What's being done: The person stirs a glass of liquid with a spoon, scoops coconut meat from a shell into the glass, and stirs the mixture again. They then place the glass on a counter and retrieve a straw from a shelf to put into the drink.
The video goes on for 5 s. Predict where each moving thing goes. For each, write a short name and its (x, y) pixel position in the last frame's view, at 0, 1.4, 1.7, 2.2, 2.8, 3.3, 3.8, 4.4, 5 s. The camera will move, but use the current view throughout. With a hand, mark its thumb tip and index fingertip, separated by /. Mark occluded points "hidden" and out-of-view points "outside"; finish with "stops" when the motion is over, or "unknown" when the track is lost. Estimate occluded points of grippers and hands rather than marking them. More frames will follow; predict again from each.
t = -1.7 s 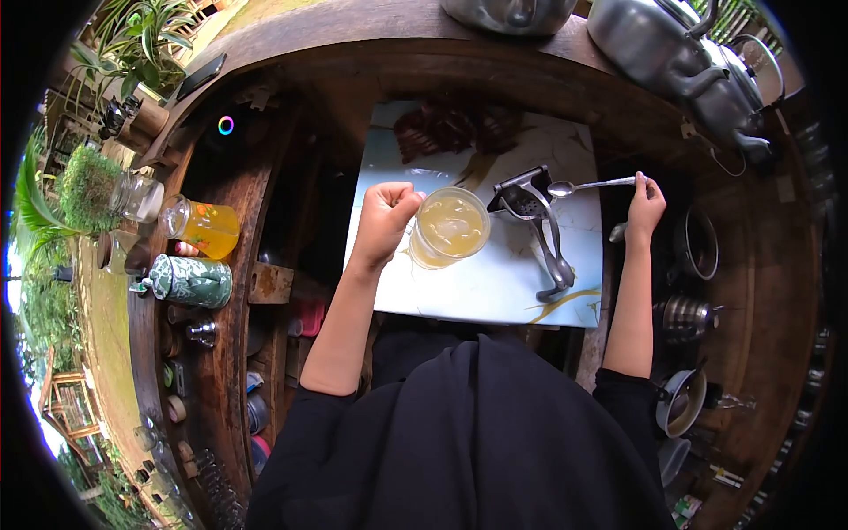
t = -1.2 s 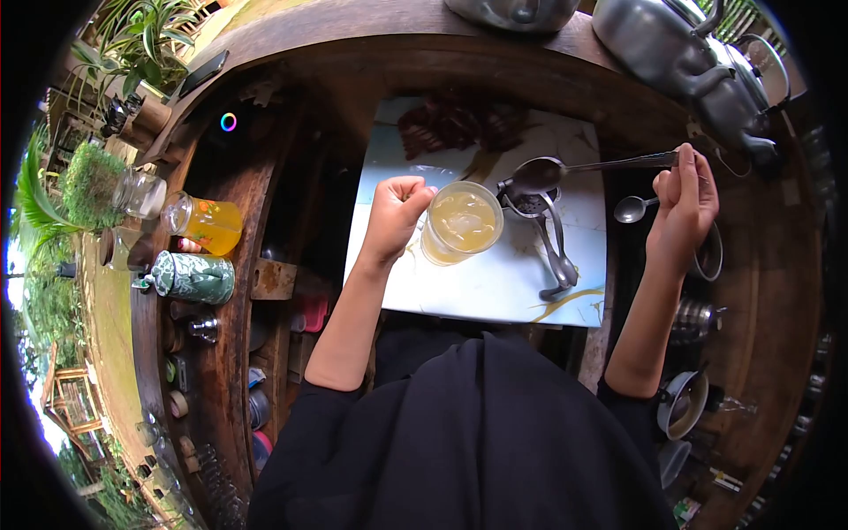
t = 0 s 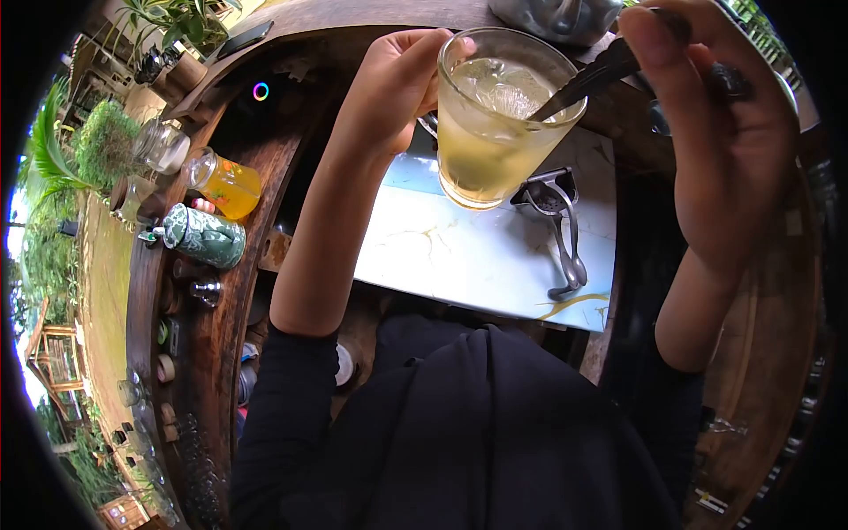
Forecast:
glass mug of yellow drink: (501, 119) (490, 117) (492, 116) (489, 115) (482, 110) (469, 110) (462, 119) (467, 125) (480, 128)
large metal spoon with ornate handle: (576, 90) (553, 88) (563, 90) (566, 86) (568, 73) (574, 67) (574, 65) (578, 67) (590, 68)
small metal spoon: (669, 115) (633, 128) (643, 130) (651, 116) (657, 108) (656, 105) (656, 104) (654, 108) (660, 113)
left hand: (466, 36)/(452, 74) (436, 40)/(448, 49) (438, 38)/(451, 48) (454, 42)/(462, 51) (455, 39)/(446, 65) (436, 43)/(438, 61) (429, 50)/(431, 68) (440, 58)/(431, 81) (454, 62)/(444, 88)
right hand: (629, 29)/(632, 43) (612, 24)/(601, 29) (637, 23)/(624, 30) (659, 26)/(640, 19) (674, 18)/outside (678, 16)/outside (690, 13)/outside (694, 22)/outside (696, 29)/outside

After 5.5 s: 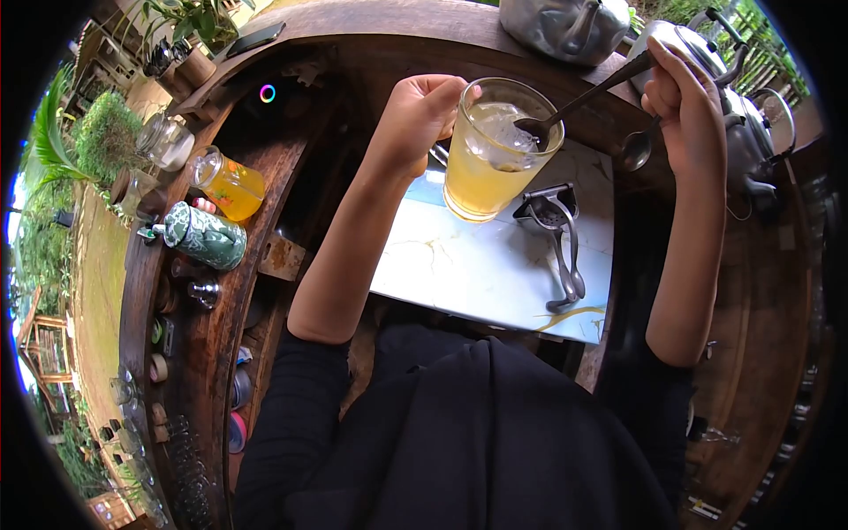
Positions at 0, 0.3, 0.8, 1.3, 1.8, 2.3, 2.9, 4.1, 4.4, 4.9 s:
glass mug of yellow drink: (498, 148) (496, 147) (497, 150) (505, 166) (513, 196) (501, 220) (493, 234) stops
large metal spoon with ornate handle: (590, 95) (583, 94) (579, 95) (581, 105) (588, 135) (562, 192) (553, 216) (553, 223) (542, 202) (536, 183)
small metal spoon: (648, 136) (639, 137) (637, 125) (634, 127) (632, 159) (605, 214) (588, 244) (589, 246) (585, 220) (579, 195)
left hand: (478, 86)/(464, 109) (478, 85)/(458, 112) (478, 95)/(472, 118) (484, 114)/(474, 143) (492, 159)/(470, 178) (480, 197)/(461, 207) (473, 216)/(461, 226) (512, 226)/(503, 234) (550, 174)/(534, 178) (558, 170)/(536, 177)
right hand: (656, 44)/(672, 79) (641, 43)/(660, 76) (626, 35)/(654, 69) (621, 42)/(645, 70) (631, 86)/(638, 105) (610, 161)/(608, 173) (596, 197)/(590, 206) (595, 198)/(589, 208) (582, 170)/(577, 183) (560, 144)/(560, 159)

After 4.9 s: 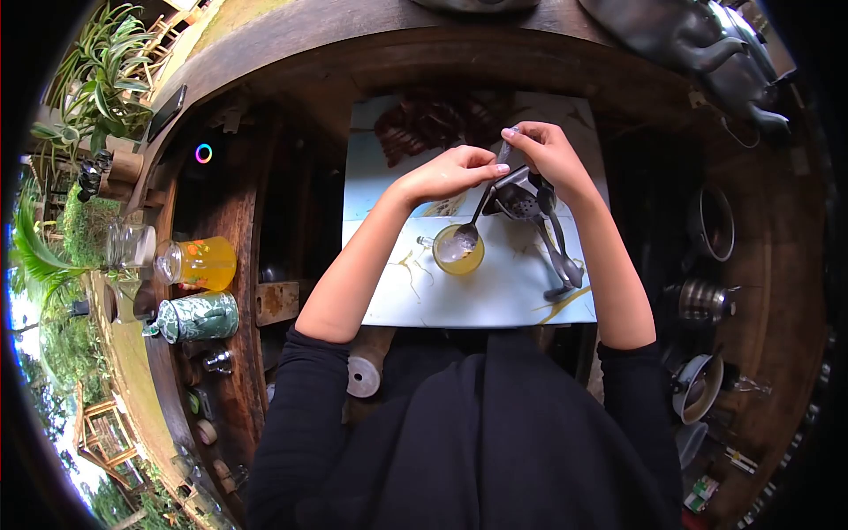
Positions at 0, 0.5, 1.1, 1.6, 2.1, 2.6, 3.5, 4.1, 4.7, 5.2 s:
large metal spoon with ornate handle: (486, 193) (483, 198) (461, 182) (477, 159) (511, 149) (507, 148) (510, 146) (503, 150) (437, 191) (441, 195)
small metal spoon: (545, 192) (540, 183) (552, 171) (594, 199) (592, 220) (582, 208) (591, 190) (581, 200) (513, 230) (519, 238)
left hand: (510, 171)/(485, 185) (503, 164)/(482, 185) (468, 147)/(461, 172) (473, 127)/(470, 153) (508, 116)/(507, 138) (502, 115)/(501, 137) (508, 117)/(506, 138) (501, 121)/(500, 143) (428, 159)/(426, 183) (433, 165)/(433, 188)
right hand: (506, 133)/(512, 150) (490, 134)/(498, 151) (549, 122)/(531, 131) (628, 202)/(612, 192) (634, 233)/(616, 226) (618, 218)/(601, 213) (623, 199)/(605, 195) (624, 202)/(606, 203) (556, 225)/(535, 228) (560, 235)/(540, 238)

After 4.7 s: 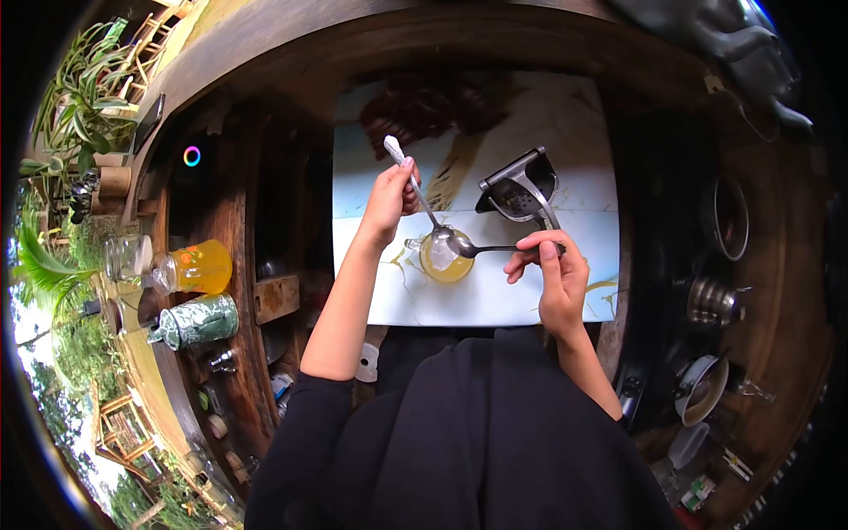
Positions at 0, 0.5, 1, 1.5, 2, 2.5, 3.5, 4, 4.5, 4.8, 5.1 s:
large metal spoon with ornate handle: (420, 195) (425, 198) (434, 194) (430, 203) (424, 205) (431, 196) (490, 156) (465, 173) (439, 191) (399, 219) (400, 226)
small metal spoon: (500, 248) (506, 257) (519, 249) (511, 258) (508, 259) (519, 259) (582, 225) (599, 210) (577, 218) (506, 253) (535, 244)
left hand: (409, 160)/(408, 186) (415, 165)/(416, 191) (424, 162)/(425, 190) (417, 171)/(421, 197) (413, 175)/(417, 201) (420, 164)/(424, 191) (479, 119)/(480, 146) unknown
right hand: (549, 243)/(526, 244) (553, 256)/(530, 257) (571, 236)/(552, 243) (563, 249)/(543, 252) (558, 251)/(539, 254) (574, 253)/(554, 256) (630, 236)/(608, 230) (642, 227)/(622, 218) (629, 228)/(607, 223) (559, 248)/(535, 248) (581, 249)/(558, 245)

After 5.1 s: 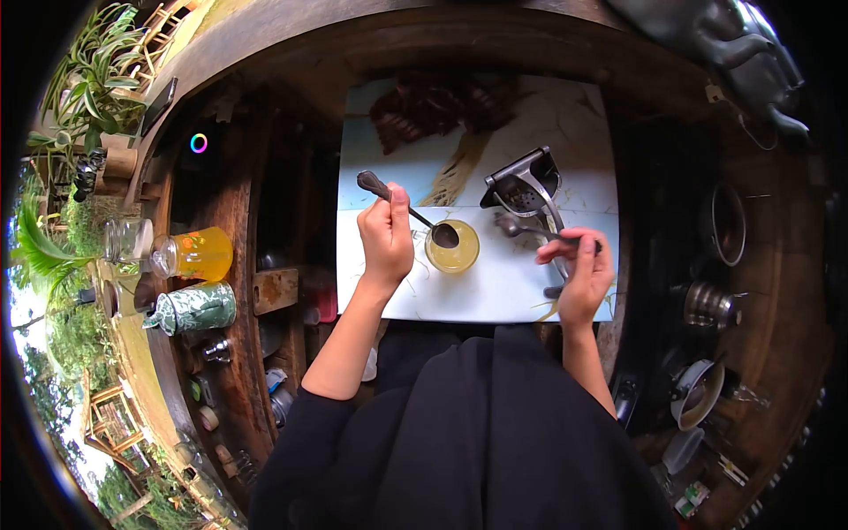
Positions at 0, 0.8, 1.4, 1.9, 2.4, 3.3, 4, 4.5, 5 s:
glass mug of yellow drink: (452, 248) (452, 248) (452, 246) (453, 245) (460, 242) (252, 236) (219, 257) (254, 244) (274, 239)
large metal spoon with ornate handle: (411, 211) (455, 182) (520, 234) (491, 249) (498, 259) hidden (70, 174) (234, 74) (220, 151)
small metal spoon: (541, 233) (555, 214) hidden hidden hidden hidden hidden hidden hidden
left hand: (402, 190)/(404, 216) (454, 162)/(449, 188) (511, 254)/(503, 246) (404, 223)/(410, 227) (428, 220)/(422, 244) (111, 158)/(145, 219) (70, 189)/(115, 235) (99, 181)/(138, 229) (118, 188)/(155, 239)
right hand: (585, 238)/(563, 235) (563, 215)/(559, 216) (523, 267)/(526, 241) (497, 270)/(502, 262) (502, 288)/(511, 286) unknown

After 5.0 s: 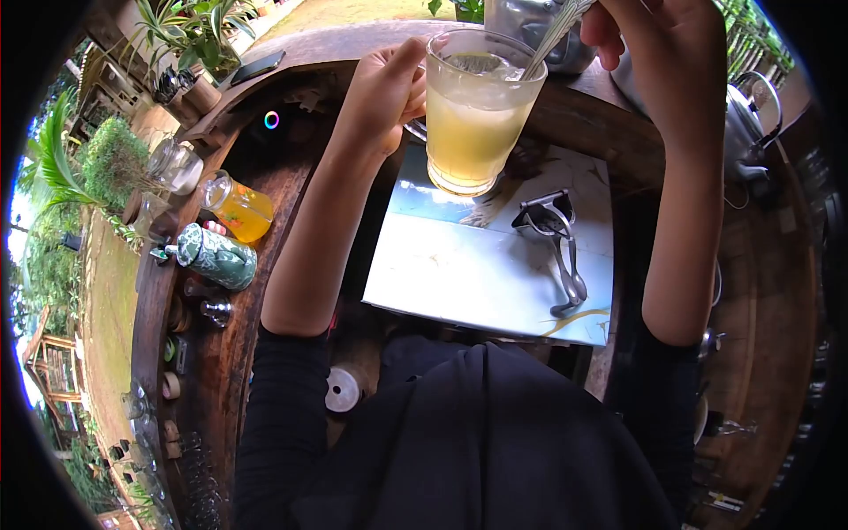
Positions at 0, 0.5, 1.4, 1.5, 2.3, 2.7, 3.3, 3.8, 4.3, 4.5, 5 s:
glass mug of yellow drink: (478, 113) (475, 122) (443, 140) (442, 147) (454, 227) (467, 244) (466, 254) stops
large metal spoon with ornate handle: (541, 56) (529, 50) (484, 90) (482, 101) (472, 215) (472, 215) (472, 215) (472, 215) (472, 215) (472, 215) hidden
opened brown coconut: hidden hidden hidden hidden hidden (610, 514) (610, 514) (610, 514) (607, 518) (610, 516) (622, 444)
left hand: (427, 37)/(416, 73) (428, 51)/(416, 87) (398, 87)/(398, 113) (401, 97)/(403, 116) (431, 205)/(420, 218) (446, 222)/(439, 231) (484, 240)/(481, 239) (572, 482)/(577, 475) (625, 503)/(625, 495) (623, 500)/(624, 495) (613, 410)/(622, 396)
right hand: outside outside (477, 25)/(491, 40) (475, 45)/(492, 56) (471, 247)/(475, 212) (474, 260)/(485, 228) (505, 313)/(516, 298) (560, 510)/(567, 507) outside outside (633, 481)/(635, 464)

